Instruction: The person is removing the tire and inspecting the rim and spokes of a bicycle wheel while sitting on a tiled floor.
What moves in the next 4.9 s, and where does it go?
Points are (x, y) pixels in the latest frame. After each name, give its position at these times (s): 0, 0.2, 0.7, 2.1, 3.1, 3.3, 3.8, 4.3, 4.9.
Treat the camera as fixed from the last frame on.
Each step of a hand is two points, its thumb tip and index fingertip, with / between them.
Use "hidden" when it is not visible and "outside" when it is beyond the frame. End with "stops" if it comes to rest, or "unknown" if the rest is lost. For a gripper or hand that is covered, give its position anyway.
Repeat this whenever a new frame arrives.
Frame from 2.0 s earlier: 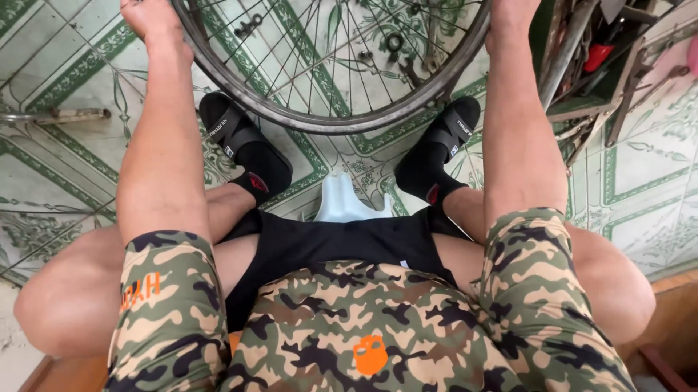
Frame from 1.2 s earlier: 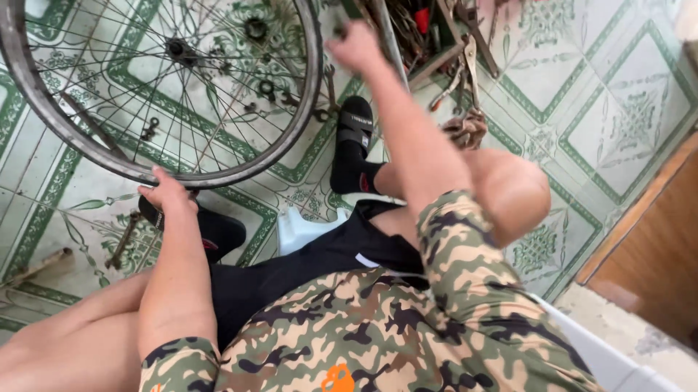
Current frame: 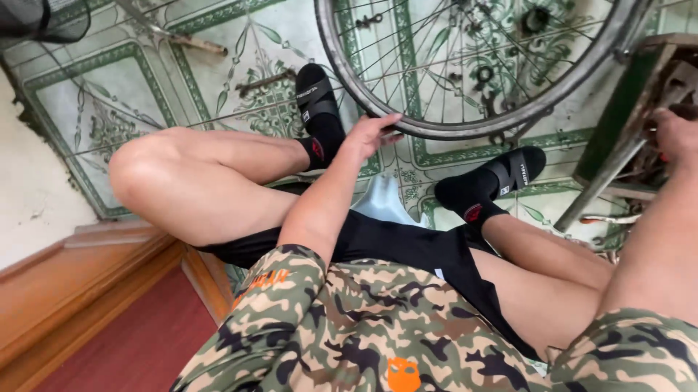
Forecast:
bicycle wheel with tire: (474, 33) (475, 45) outside (435, 17) (456, 14) (454, 24) (446, 38) (448, 50) (446, 55)
long thin metal tire lever: hidden hidden hidden hidden (495, 137) (489, 150) (490, 149) (492, 142) (513, 119)
left hand: (399, 117)/(396, 113) (403, 121)/(403, 120) (410, 108)/(411, 106) (431, 93)/(431, 92) (454, 84)/(454, 74) (460, 80)/(462, 72) (463, 67)/(466, 54) (461, 66)/(462, 48) (458, 71)/(459, 50)
right hand: (656, 110)/(665, 113) (666, 119)/(685, 119) (689, 171)/outside outside (486, 166)/(487, 156) (483, 168)/(483, 160) (487, 168)/(486, 155) (487, 150)/(495, 115) (524, 113)/(509, 111)

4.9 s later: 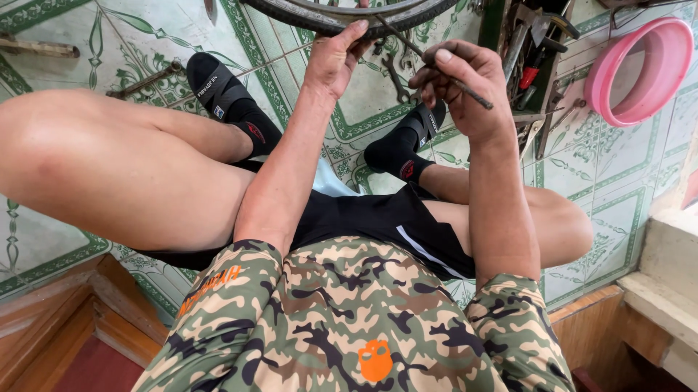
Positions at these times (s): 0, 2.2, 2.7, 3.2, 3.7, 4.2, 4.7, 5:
bicycle wheel with tire: (347, 9) outside outside outside outside outside outside outside
long thin metal tire lever: (434, 63) outside outside outside (418, 4) (383, 3) outside outside
left hand: (363, 26)/(358, 3) (341, 50)/(347, 46) (343, 53)/(349, 50) (341, 49)/(346, 50) (333, 54)/(337, 53) (333, 51)/(333, 54) (318, 44)/(317, 48) (321, 43)/(321, 47)
right hand: (444, 54)/(428, 56) outside outside outside outside outside (547, 92)/(543, 104) (519, 110)/(527, 116)

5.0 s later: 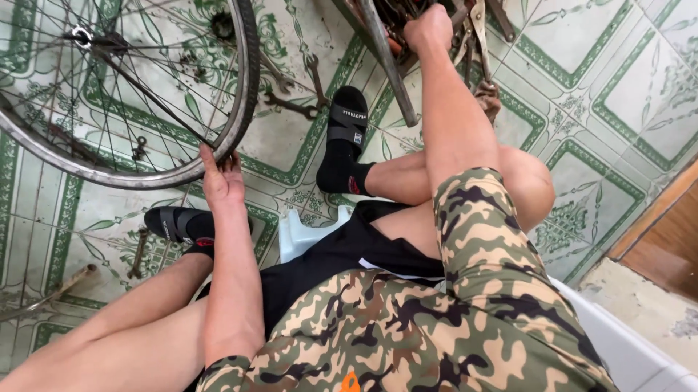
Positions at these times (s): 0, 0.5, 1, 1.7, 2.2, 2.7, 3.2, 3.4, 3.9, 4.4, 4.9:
bicycle wheel with tire: (111, 49) (112, 47) (139, 113) (148, 126) (153, 129) (139, 130) (138, 124) (132, 119) (113, 100) (90, 98) (84, 74)
long thin metal tire lever: (156, 98) (165, 96) (179, 104) (204, 145) (269, 163) (264, 172) (262, 172) (266, 174) (269, 175) (264, 180) (263, 184)
short dark metal tire lever: hidden hidden (271, 82) (258, 109) (267, 112) (267, 110) (269, 102) (280, 107) (288, 101) (280, 102) (285, 106)
left hand: (201, 150)/(210, 144) (201, 143)/(206, 144) (195, 139)/(198, 176) (190, 142)/(182, 178) (233, 144)/(239, 140) (238, 146)/(246, 141) (239, 140)/(248, 138) (234, 139)/(243, 138) (256, 157)/(235, 145) (244, 138)/(225, 118) (234, 136)/(241, 110)
right hand: (412, 24)/(428, 18) (405, 27)/(409, 28) (269, 75)/(271, 69) (254, 111)/(251, 100) (262, 108)/(260, 99) (270, 89)/(266, 92) (284, 98)/(277, 95) (291, 101)/(286, 103) (303, 95)/(295, 99) (300, 99)/(296, 104) (303, 103)/(299, 106)

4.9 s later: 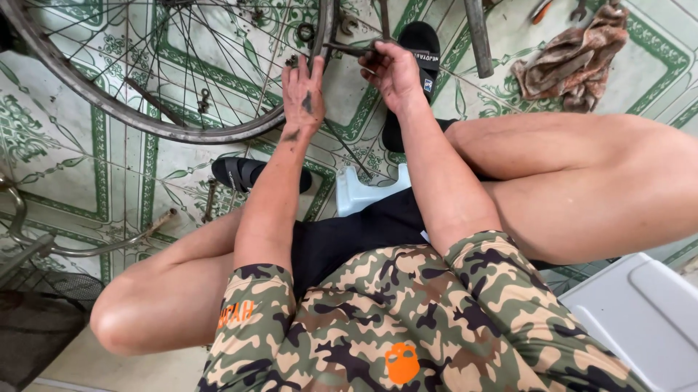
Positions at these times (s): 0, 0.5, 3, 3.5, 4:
bicycle wheel with tire: (174, 33) (189, 31) (203, 83) (200, 89) (200, 73)
long thin metal tire lever: (338, 138) (338, 139) (338, 146) (330, 145) (333, 152)
short dark metal tire lever: (362, 49) (372, 45) hidden hidden (260, 22)
left hand: (310, 88)/(316, 58) (312, 76)/(303, 26) (325, 81)/(310, 54) (316, 81)/(294, 46) (317, 83)/(297, 56)

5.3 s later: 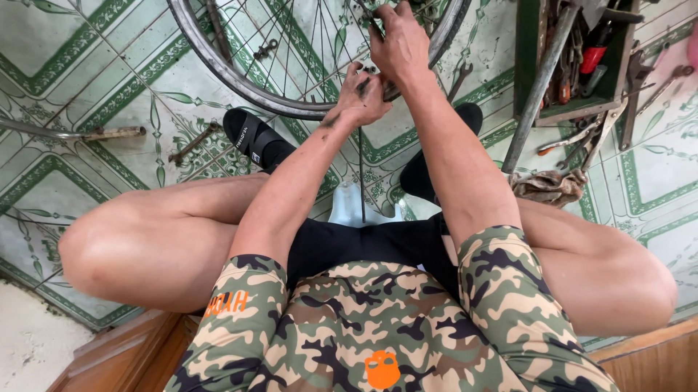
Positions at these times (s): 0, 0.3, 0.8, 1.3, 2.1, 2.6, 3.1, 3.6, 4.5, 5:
bicycle wheel with tire: (314, 27) (314, 25) (315, 29) (318, 32) (321, 38) outside outside outside outside (321, 72)
long thin metal tire lever: (362, 169) (361, 167) (360, 168) (361, 165) (359, 167) (346, 154) hidden hidden (208, 134) (220, 137)
short dark metal tire lever: (377, 30) (379, 27) (377, 28) (381, 25) (380, 26) (379, 26) (383, 26) (378, 34) (360, 55) (358, 82)
left hand: (388, 105)/(384, 82) (386, 102)/(386, 74) (384, 101)/(387, 70) (388, 97)/(388, 62) (394, 102)/(385, 79) (380, 103)/(381, 70) (346, 129)/(333, 98) (306, 120)/(288, 99) (257, 103)/(249, 94) (264, 105)/(261, 105)

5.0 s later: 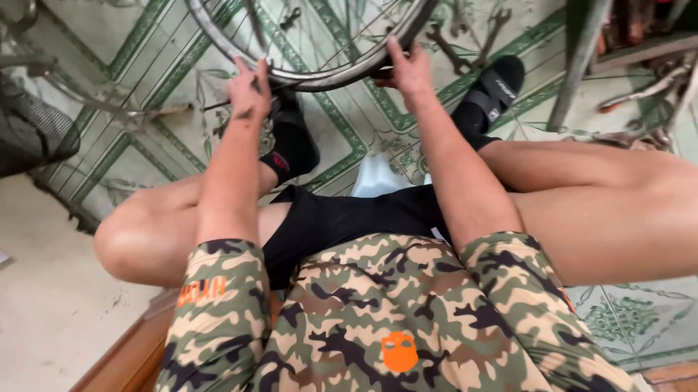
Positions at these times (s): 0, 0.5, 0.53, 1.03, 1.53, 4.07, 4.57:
bicycle wheel with tire: (311, 22) (312, 30) (311, 30) (328, 32) (344, 45) (322, 4) (319, 11)
long thin metal tire lever: (227, 103) (246, 111) (241, 109) (251, 95) (273, 78) (291, 47) hidden
short dark metal tire lever: (351, 27) (345, 31) (344, 31) (345, 36) (348, 44) (337, 29) (333, 35)
left hand: (263, 67)/(263, 69) (268, 91)/(260, 104) (265, 90)/(257, 104) (254, 104)/(258, 89) (289, 70)/(294, 63) outside unknown
right hand: (392, 38)/(393, 43) (387, 33)/(386, 39) (386, 34)/(384, 41) (382, 48)/(379, 57) (384, 44)/(382, 55) (374, 64)/(372, 73) (372, 65)/(373, 76)

